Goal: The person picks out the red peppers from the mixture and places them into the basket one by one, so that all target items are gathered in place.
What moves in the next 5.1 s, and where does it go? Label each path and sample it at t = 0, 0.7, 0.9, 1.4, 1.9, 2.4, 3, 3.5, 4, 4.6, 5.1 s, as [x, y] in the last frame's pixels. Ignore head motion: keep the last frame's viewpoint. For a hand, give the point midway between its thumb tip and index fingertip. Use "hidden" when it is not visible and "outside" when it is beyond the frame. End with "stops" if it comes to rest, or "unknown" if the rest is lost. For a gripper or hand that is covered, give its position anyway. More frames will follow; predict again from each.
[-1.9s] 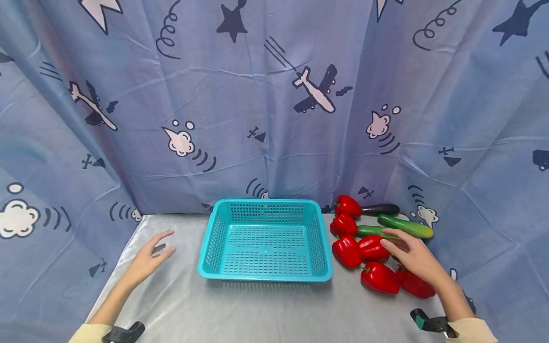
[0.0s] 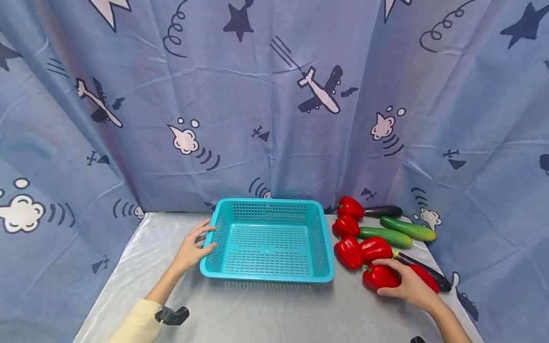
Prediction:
red bell pepper: [382, 278] [377, 276] [374, 271] [366, 262] [356, 249] [344, 233] [319, 222] [305, 223] [285, 221] [277, 221] [272, 221]
right hand: [382, 275] [382, 264] [381, 258] [378, 251] [373, 237] [359, 223] [331, 216] [317, 216] [297, 214] [289, 214] [284, 213]

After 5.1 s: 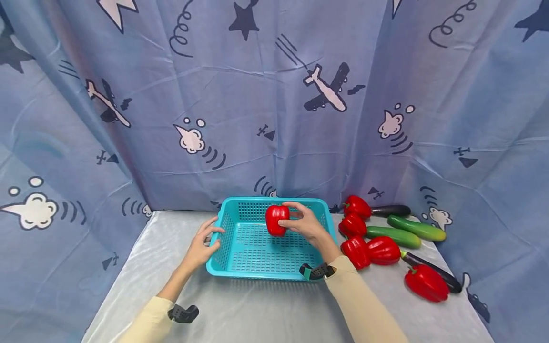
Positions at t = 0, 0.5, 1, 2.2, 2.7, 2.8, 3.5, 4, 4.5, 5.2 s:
red bell pepper: [278, 220] [261, 224] [258, 228] stops
right hand: [290, 212] [273, 217] [269, 221] [287, 213] [298, 211] [301, 212] [326, 213] [353, 212] [369, 218] [376, 230]

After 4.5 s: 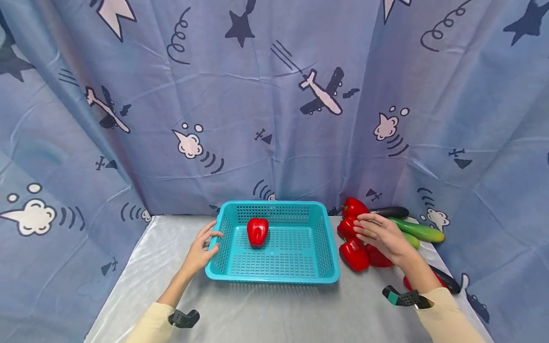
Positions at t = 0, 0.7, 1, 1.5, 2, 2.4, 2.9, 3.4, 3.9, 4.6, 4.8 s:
red bell pepper: [354, 254] [354, 254] [354, 254] [354, 254] [354, 254] [352, 254] [351, 255] [351, 254] [354, 245] [364, 239] [363, 237]
right hand: [366, 219] [374, 231] [370, 234] [365, 238] [358, 240] [356, 243] [356, 245] [357, 244] [365, 232] [378, 225] [378, 223]

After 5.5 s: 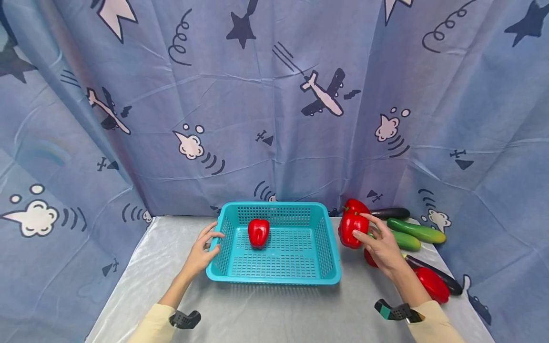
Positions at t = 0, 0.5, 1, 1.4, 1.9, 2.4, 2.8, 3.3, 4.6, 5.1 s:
red bell pepper: [353, 230] [343, 224] [327, 218] [311, 215] [296, 215] [288, 216] [283, 219] [281, 222] [282, 233] [281, 233]
right hand: [366, 221] [357, 215] [341, 210] [324, 207] [309, 208] [301, 208] [296, 211] [292, 215] [292, 225] [291, 226]

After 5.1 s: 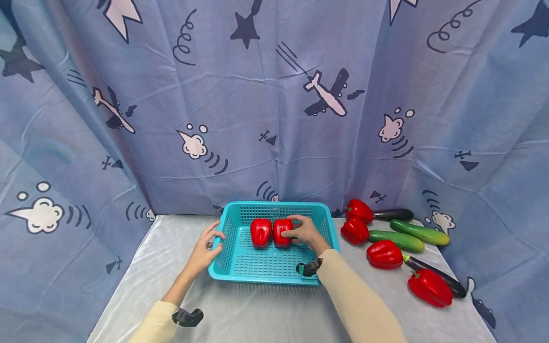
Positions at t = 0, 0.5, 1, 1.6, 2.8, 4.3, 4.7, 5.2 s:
right hand: [293, 226] [292, 225] [296, 221] [312, 213] [355, 220] [409, 234] [406, 237] [401, 241]

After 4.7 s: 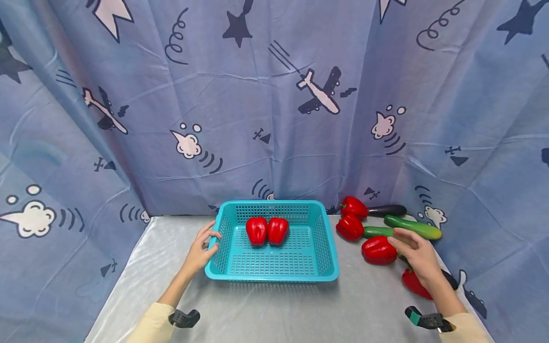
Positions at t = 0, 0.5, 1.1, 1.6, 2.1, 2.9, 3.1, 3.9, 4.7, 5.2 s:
red bell pepper: [379, 251] [379, 251] [379, 251] [378, 249] [376, 247] [372, 235] [369, 235] [358, 227] [343, 225] [334, 224]
right hand: [400, 232] [395, 237] [390, 238] [387, 239] [385, 237] [383, 227] [380, 226] [371, 220] [356, 217] [346, 215]

